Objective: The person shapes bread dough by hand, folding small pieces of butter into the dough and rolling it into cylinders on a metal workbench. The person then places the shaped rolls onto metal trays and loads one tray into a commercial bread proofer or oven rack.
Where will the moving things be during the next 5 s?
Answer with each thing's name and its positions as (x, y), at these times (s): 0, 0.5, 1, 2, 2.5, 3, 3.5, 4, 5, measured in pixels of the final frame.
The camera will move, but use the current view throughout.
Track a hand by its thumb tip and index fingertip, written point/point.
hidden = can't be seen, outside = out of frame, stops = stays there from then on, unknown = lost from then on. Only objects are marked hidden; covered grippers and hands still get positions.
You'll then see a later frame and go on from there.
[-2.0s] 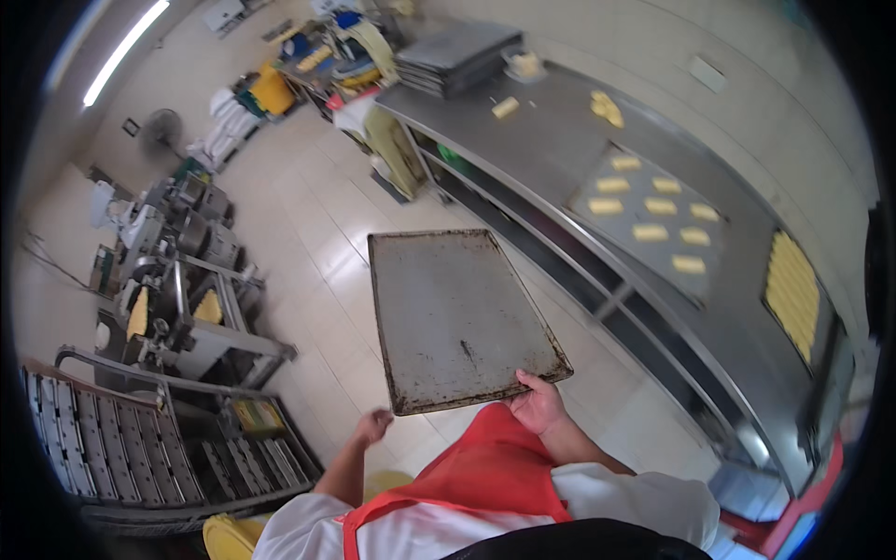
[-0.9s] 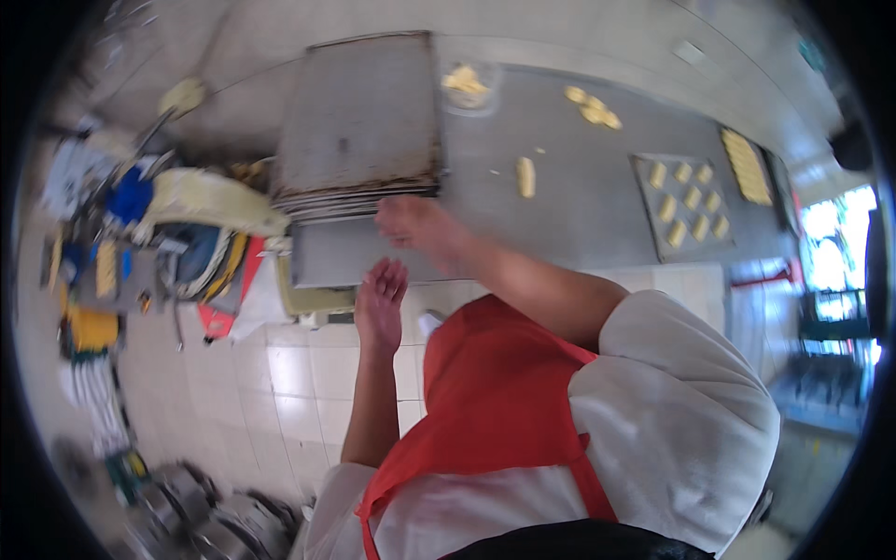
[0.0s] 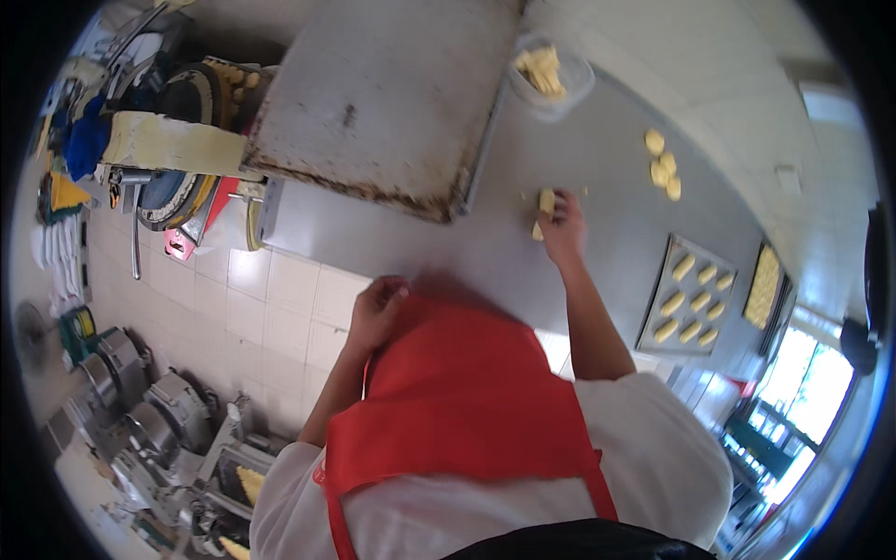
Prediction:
shaped dough roll: (543, 213) outside outside stops
yellow dough piece: (658, 174) hidden hidden (660, 175) (637, 255) (668, 278) (562, 251) (555, 252) (575, 254)
left hand: (404, 291)/(405, 283) (384, 232)/(382, 219) (386, 248)/(387, 227) (506, 272)/(511, 262) (632, 213)/(623, 231) (504, 200)/(517, 204) (539, 278)/(554, 262) (520, 294)/(532, 270) (523, 79)/(513, 71)
right hand: (541, 210)/(556, 192) outside (400, 14)/outside (648, 193)/(652, 175) (641, 252)/(635, 247) (638, 273)/(660, 244) (555, 279)/(564, 256) (550, 309)/(549, 274) (629, 256)/(630, 239)

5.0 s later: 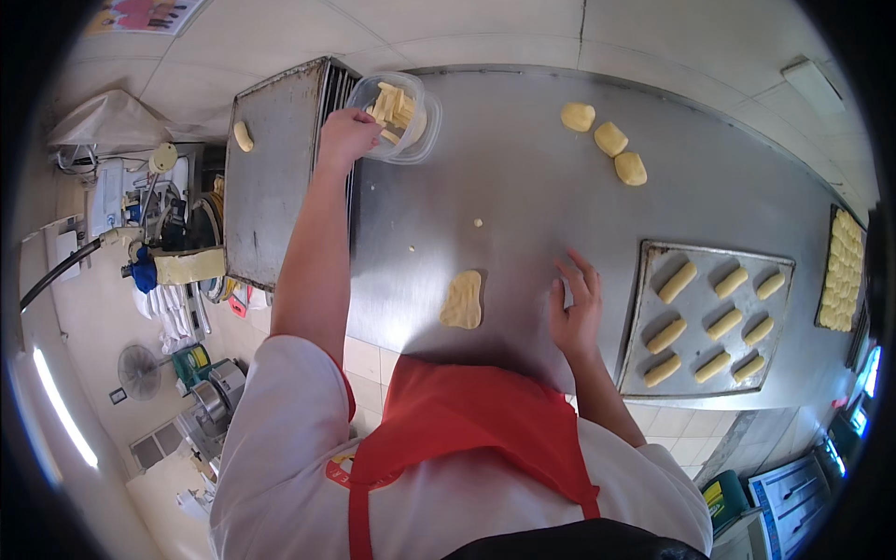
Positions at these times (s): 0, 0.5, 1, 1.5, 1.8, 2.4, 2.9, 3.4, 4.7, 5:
yellow dough piece: (462, 300) (465, 300) (466, 302) (469, 300) (466, 301) (459, 300) (465, 305) (468, 313) (406, 319) (205, 121)
small butter stick: (386, 134) (469, 268) hidden hidden hidden hidden hidden hidden hidden hidden
left hand: (379, 129)/(373, 125) (463, 277)/(461, 263) (462, 286)/(465, 272) (465, 293)/(469, 271) (463, 298)/(466, 274) (457, 298)/(459, 275) (459, 308)/(466, 284) (462, 315)/(465, 293) (397, 317)/(397, 276) (165, 309)/(145, 277)
right hand: (560, 286)/(559, 263) (477, 276)/(483, 264) (485, 293)/(483, 275) (482, 296)/(480, 275) (474, 301)/(477, 280) (463, 309)/(467, 288) (461, 317)/(467, 288) (474, 321)/(475, 297) (426, 317)/(410, 294) (227, 137)/(221, 107)

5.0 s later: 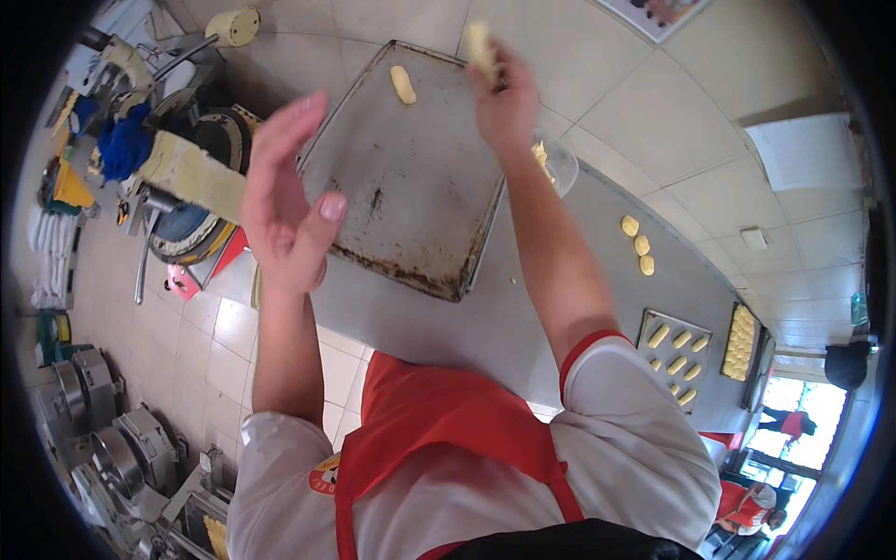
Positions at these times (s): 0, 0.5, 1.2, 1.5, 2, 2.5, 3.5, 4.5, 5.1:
yellow dough piece: (482, 52) (445, 98) stops
yellow dough piece: (647, 263) (647, 263) (647, 267) (605, 316) (641, 314) (552, 323) (555, 334) stops
left hand: (341, 197)/(315, 110) (371, 195)/(374, 150) (618, 276)/(615, 270) (612, 293)/(596, 304) (509, 306)/(509, 303) (527, 352)/(540, 333) (556, 189)/(556, 182) (518, 174)/(529, 172) (607, 227)/(601, 219)
right hand: (474, 84)/(496, 59) (474, 126)/(493, 106) (642, 275)/(648, 264) (623, 320)/(615, 316) (614, 345)/(628, 334) (526, 358)/(544, 335) (596, 345)/(599, 328) (594, 349)/(594, 342) (617, 306)/(625, 292)

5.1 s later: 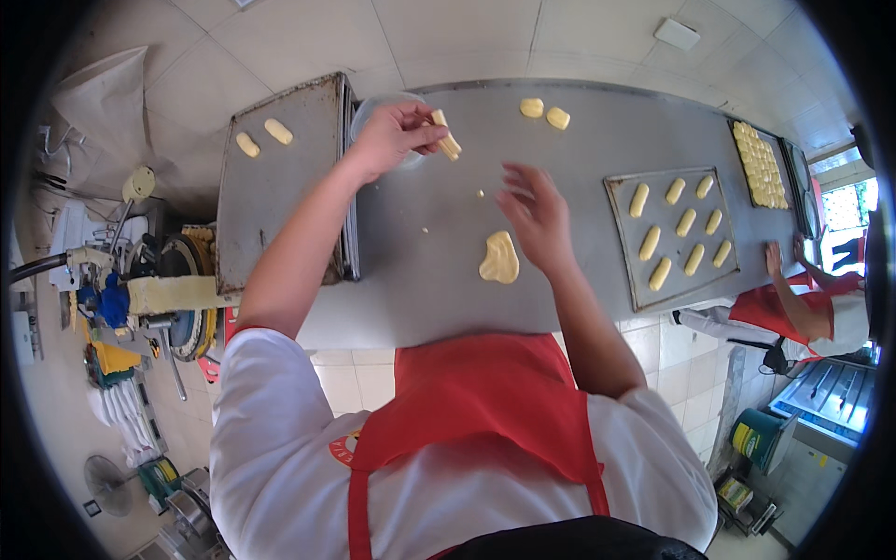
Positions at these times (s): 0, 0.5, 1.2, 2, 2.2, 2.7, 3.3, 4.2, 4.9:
yellow dough piece: (500, 258) (499, 260) (501, 263) (499, 269) (498, 264) (500, 264) (500, 269) (489, 283) (488, 284)
small butter stick: (447, 136) (503, 240) hidden hidden hidden hidden hidden hidden hidden
left hand: (442, 130)/(439, 127) (478, 234)/(475, 211) (489, 259)/(497, 237) (490, 267)/(500, 244) (490, 265)/(499, 241) (491, 271)/(499, 247) (491, 277)/(497, 250) (481, 290)/(485, 262) (473, 285)/(480, 258)
right hand: (504, 198)/(506, 177) (502, 243)/(497, 231) (508, 261)/(505, 242) (507, 272)/(507, 251) (505, 270)/(507, 249) (500, 280)/(504, 252) (498, 283)/(502, 254) (492, 295)/(500, 267) (500, 292)/(491, 270)

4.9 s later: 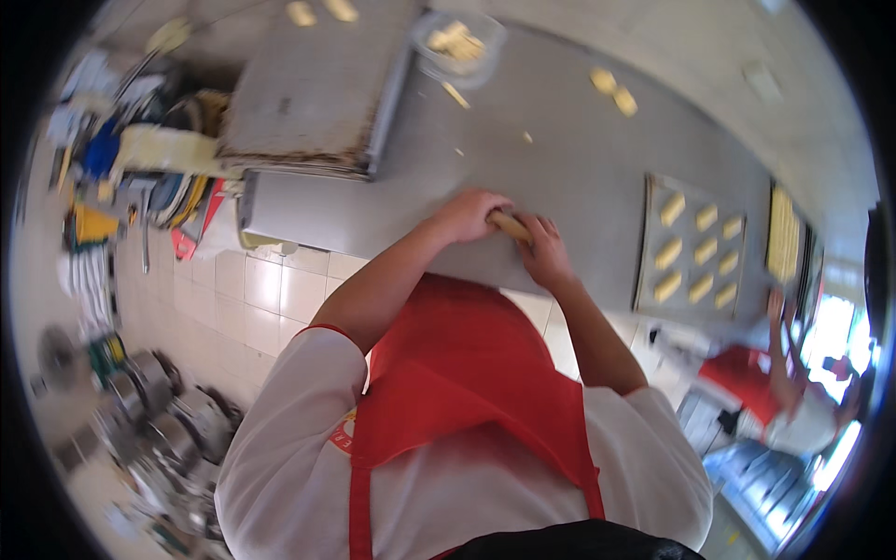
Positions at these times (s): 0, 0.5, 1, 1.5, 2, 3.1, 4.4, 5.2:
yellow dough piece: (510, 225) (256, 26) (281, 59) stops
yellow dough piece: (624, 101) (624, 101) (624, 101) (627, 105) (575, 146) (528, 193) (526, 205) (524, 206)
small butter stick: (455, 94) (455, 94) (455, 94) (455, 94) (455, 94) (455, 94) (528, 182) hidden
left hand: (493, 221)/(509, 197) (121, 193)/(108, 155) (232, 177)/(240, 142) (486, 172)/(499, 142) (572, 115)/(564, 136) (506, 243)/(522, 210) (525, 184)/(527, 174) (518, 200)/(526, 181)
right hand: (516, 238)/(516, 213) (273, 51)/(277, 18) (303, 74)/(309, 43) (629, 125)/(623, 107) (589, 141)/(587, 142) (519, 248)/(529, 215) (538, 184)/(534, 179) (534, 206)/(535, 187)

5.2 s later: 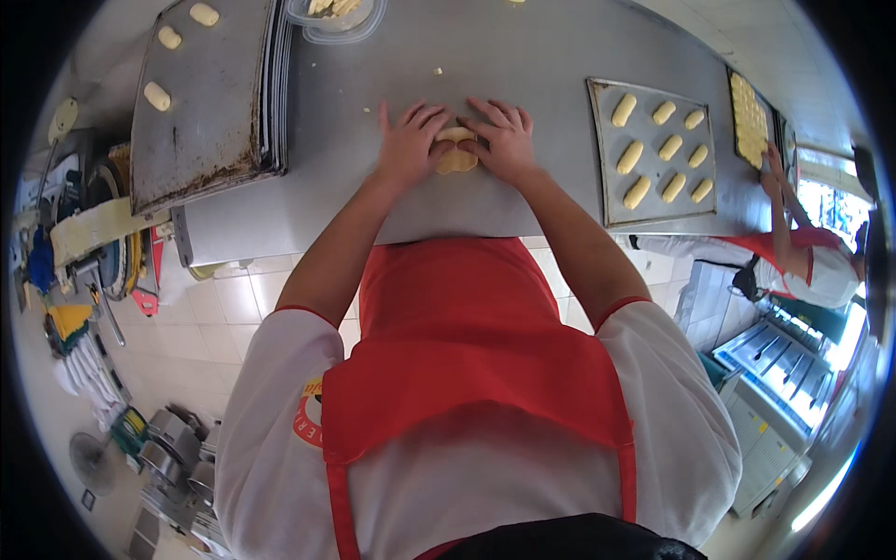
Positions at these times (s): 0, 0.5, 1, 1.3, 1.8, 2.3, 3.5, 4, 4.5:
yellow dough piece: (455, 150) (460, 157) (455, 162) (455, 163) (456, 161) (459, 177) (100, 82) (184, 77) (200, 45)
left hand: (446, 146)/(450, 124) (446, 170)/(452, 145) (439, 170)/(444, 143) (443, 173)/(445, 146) (448, 168)/(448, 137) (451, 189)/(449, 156) unknown
right hand: (465, 147)/(462, 127) (463, 166)/(460, 145) (461, 172)/(458, 147) (463, 175)/(458, 148) (459, 172)/(457, 141) (462, 188)/(458, 157) (167, 79)/(150, 41) (227, 76)/(229, 47) (523, 19)/(510, 5)

